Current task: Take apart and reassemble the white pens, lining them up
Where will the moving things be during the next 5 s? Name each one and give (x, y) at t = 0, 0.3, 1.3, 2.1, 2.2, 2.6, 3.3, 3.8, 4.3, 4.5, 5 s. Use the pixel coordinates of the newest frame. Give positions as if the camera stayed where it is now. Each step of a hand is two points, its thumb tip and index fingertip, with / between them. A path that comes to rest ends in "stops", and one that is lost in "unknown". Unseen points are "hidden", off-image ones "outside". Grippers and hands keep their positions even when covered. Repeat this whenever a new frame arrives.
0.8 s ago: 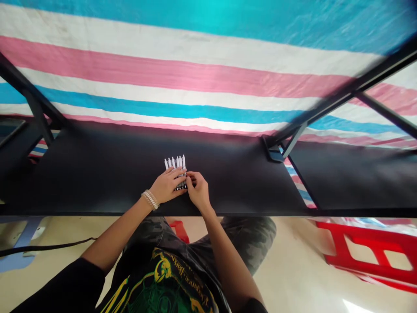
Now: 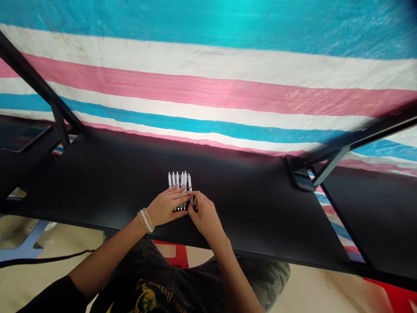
white pen with grey grip: (190, 190) (195, 186) (181, 170) (182, 169) (181, 168) (181, 167) (180, 168) (172, 161) (178, 166) (176, 165) (181, 167)
left hand: (187, 212)/(195, 197) (184, 198)/(186, 179) (173, 156)/(175, 158) (172, 157)/(173, 159) (171, 156)/(173, 158) (171, 156)/(173, 157) (171, 155)/(173, 156) (163, 150)/(164, 152) (168, 153)/(170, 155) (165, 151)/(167, 153) (171, 155)/(172, 156)
right hand: (192, 204)/(188, 197) (195, 195)/(196, 187) (190, 173)/(186, 173) (191, 172)/(186, 169) (190, 173)/(188, 166) (191, 171)/(190, 167) (191, 171)/(190, 166) (199, 172)/(191, 165) (195, 174)/(188, 166) (197, 173)/(189, 166) (194, 175)/(188, 164)

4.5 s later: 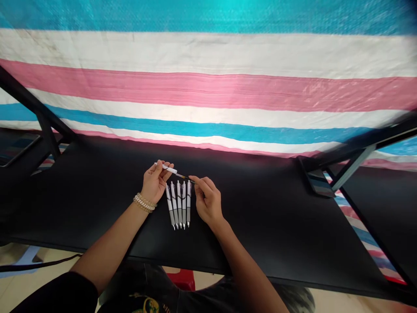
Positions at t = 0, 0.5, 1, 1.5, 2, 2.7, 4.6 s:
white pen with grey grip: (175, 173) (180, 176) (182, 179) (181, 177) (180, 177) (153, 180) hidden
black smartphone: (319, 181) (319, 181) (319, 181) (319, 181) (319, 181) (319, 181) (312, 167)
left hand: (161, 161)/(164, 162) (168, 165)/(170, 166) (171, 167)/(173, 167) (168, 165)/(171, 166) (169, 165)/(172, 166) (143, 157)/(153, 164) unknown
right hand: (198, 185)/(189, 176) (195, 187)/(187, 175) (194, 188)/(191, 184) (195, 187)/(197, 176) (193, 187)/(197, 176) (195, 187)/(195, 179) (302, 176)/(336, 160)

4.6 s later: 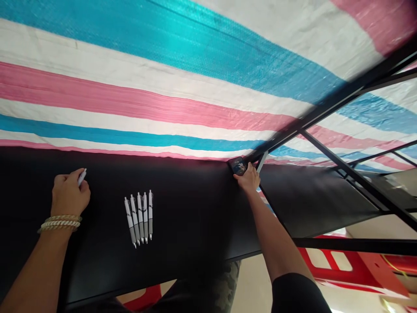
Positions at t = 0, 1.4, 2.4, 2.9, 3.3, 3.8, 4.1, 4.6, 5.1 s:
white pen with grey grip: hidden (68, 187) (69, 188) (67, 183) (63, 184) stops
white pen with grey grip: (150, 215) (150, 215) (150, 215) (150, 215) (150, 215) (150, 215) (150, 213) (152, 195) (137, 189)
black smartphone: (239, 167) (238, 167) (239, 168) (238, 168) (237, 169) (236, 182) stops

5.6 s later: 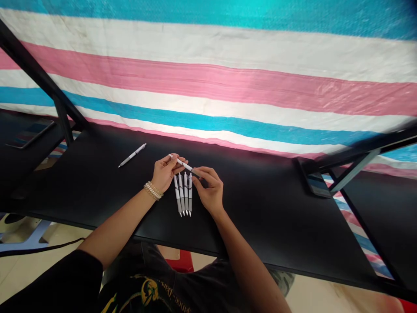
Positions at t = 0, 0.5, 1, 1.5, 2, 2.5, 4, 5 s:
white pen with grey grip: (186, 166) (187, 166) (187, 166) (183, 161) (184, 164) (189, 169) (155, 164) (137, 156)
left hand: (177, 156)/(179, 157) (177, 154)/(178, 156) (177, 155)/(178, 156) (171, 150)/(173, 152) (173, 151)/(176, 153) (180, 156)/(182, 158) (144, 140)/(154, 146) (147, 154)/(150, 145)
right hand: (194, 176)/(194, 168) (195, 176)/(195, 171) (194, 177)/(194, 173) (204, 173)/(199, 168) (200, 175)/(194, 170) (199, 177)/(199, 169) (201, 176)/(202, 171) (190, 195)/(191, 195)

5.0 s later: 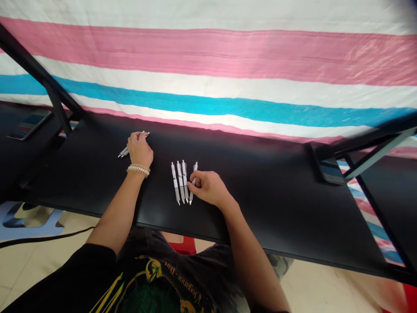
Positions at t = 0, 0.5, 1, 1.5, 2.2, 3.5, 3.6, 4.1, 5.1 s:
white pen with grey grip: (193, 183) (195, 172) (189, 158) (191, 157) (189, 155) (184, 152) (185, 153) (190, 157) (188, 155)
left hand: (147, 143)/(150, 133) (185, 149)/(183, 146) (181, 146)/(181, 143) (182, 147)/(182, 144) (178, 144)/(178, 142) (174, 140)/(175, 141) (176, 142)/(176, 141) (182, 146)/(181, 144) (178, 143)/(178, 141)
right hand: (192, 183)/(192, 184) (195, 172)/(195, 169) (197, 164)/(192, 165) (201, 166)/(195, 158) (200, 163)/(201, 155) (199, 166)/(193, 159) (199, 166)/(193, 159) (201, 167)/(199, 159) (197, 165)/(195, 162)

